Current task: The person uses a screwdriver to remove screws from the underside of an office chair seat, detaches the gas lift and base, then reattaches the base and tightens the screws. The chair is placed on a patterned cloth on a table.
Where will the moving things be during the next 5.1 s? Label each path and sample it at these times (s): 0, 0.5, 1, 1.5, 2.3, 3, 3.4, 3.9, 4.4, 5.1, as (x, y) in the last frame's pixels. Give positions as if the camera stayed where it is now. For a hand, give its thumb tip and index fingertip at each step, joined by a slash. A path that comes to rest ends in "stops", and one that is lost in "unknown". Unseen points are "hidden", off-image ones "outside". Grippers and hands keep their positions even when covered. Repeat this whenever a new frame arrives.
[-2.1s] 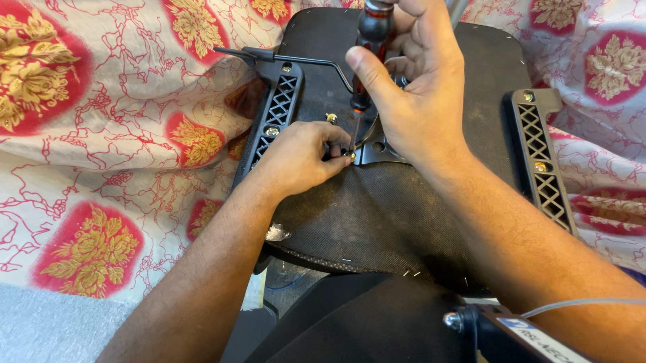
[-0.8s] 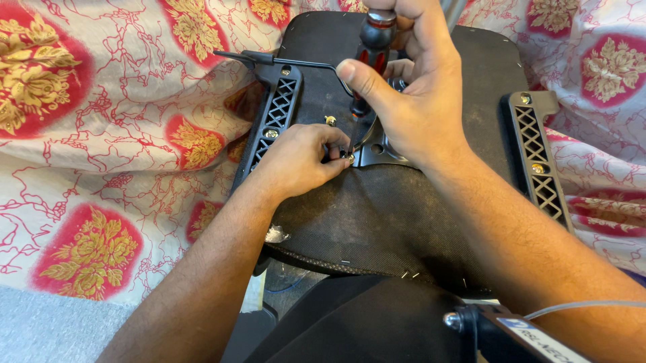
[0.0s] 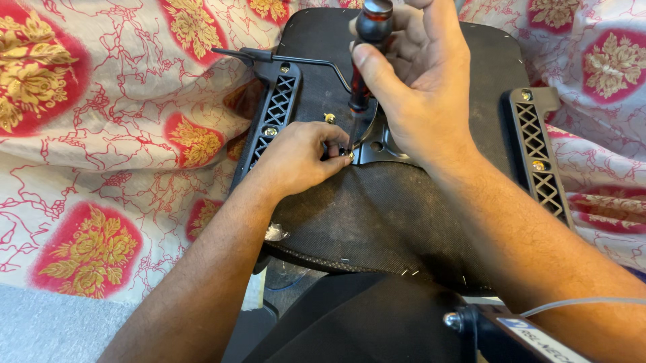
right hand: (362, 50)/outside (366, 44)/(382, 4) (358, 52)/(376, 12) (375, 53)/outside (371, 41)/(387, 3) (362, 61)/(374, 7) (333, 87)/(349, 30) (335, 86)/(355, 22) (358, 70)/(372, 16) (370, 56)/(390, 0)

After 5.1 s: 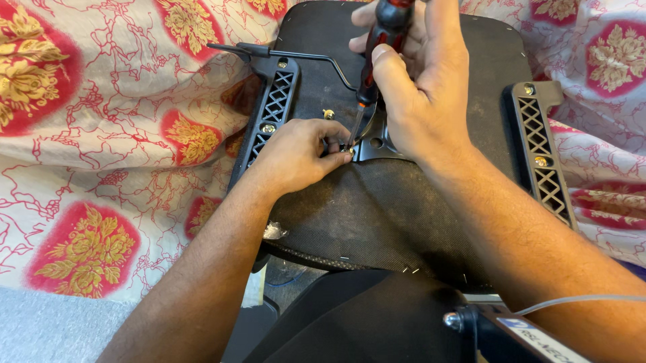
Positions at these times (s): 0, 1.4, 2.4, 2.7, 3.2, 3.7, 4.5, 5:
red and black screwdriver: (373, 69) (372, 69) (408, 103) (373, 133) (350, 152) (392, 139) (378, 115) (377, 111)
brass screw: (349, 149) (352, 151) (349, 151) (346, 144) (342, 132) (336, 118) stops
small metal washer: hidden hidden hidden (347, 154) (345, 134) (343, 111) (338, 122) (334, 119)
left hand: (348, 161)/(348, 142) (348, 160)/(348, 143) (345, 150)/(342, 144) (333, 121)/(330, 121) (315, 105)/(321, 104) (328, 124)/(331, 118) stops
right hand: (371, 50)/outside (381, 44)/outside (383, 70)/(385, 30) (363, 159)/(368, 147) (351, 165)/(361, 162) (351, 113)/(350, 117) (340, 122)/(342, 121) (341, 123)/(345, 121)

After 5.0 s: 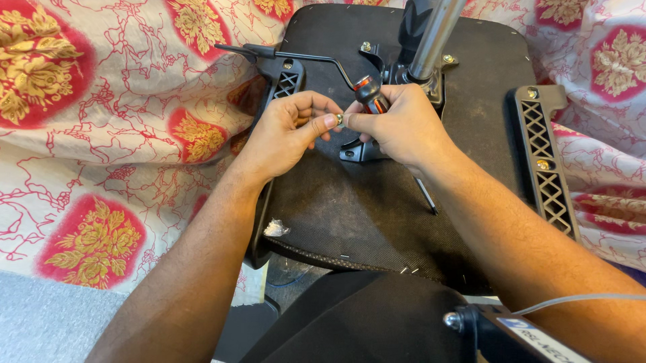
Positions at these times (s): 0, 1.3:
red and black screwdriver: (382, 111) (392, 155)
brass screw: (339, 119) (335, 131)
small metal washer: (339, 119) (335, 131)
right hand: (346, 122)/(350, 121) (370, 144)/(361, 125)

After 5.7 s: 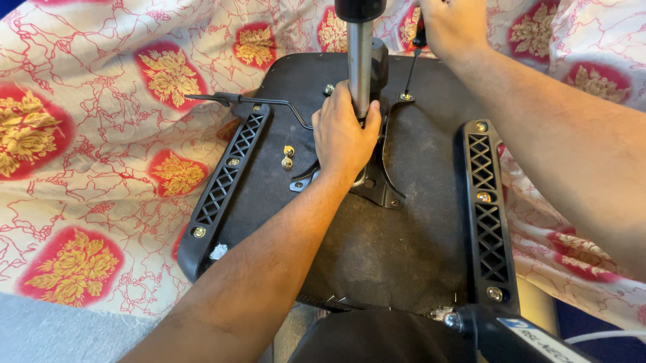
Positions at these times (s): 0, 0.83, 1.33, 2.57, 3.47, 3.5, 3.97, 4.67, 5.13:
red and black screwdriver: (419, 42) (419, 29) (410, 29) hidden (409, 78) (409, 79) (410, 82) (405, 80) (405, 77)

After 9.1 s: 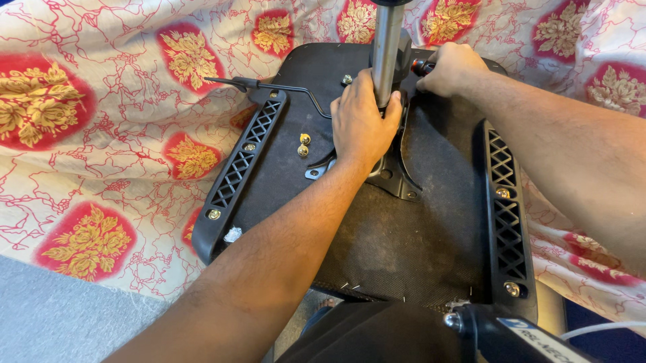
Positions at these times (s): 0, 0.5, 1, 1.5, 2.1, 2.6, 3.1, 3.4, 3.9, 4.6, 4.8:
right hand: (419, 88)/(433, 67) (417, 91)/(428, 64) (418, 92)/(440, 70) (417, 89)/(443, 71) (419, 88)/(437, 66) (421, 88)/(440, 67) (420, 87)/(442, 71) (419, 86)/(440, 67) (420, 87)/(439, 63) (422, 83)/(446, 76) (423, 87)/(437, 68)

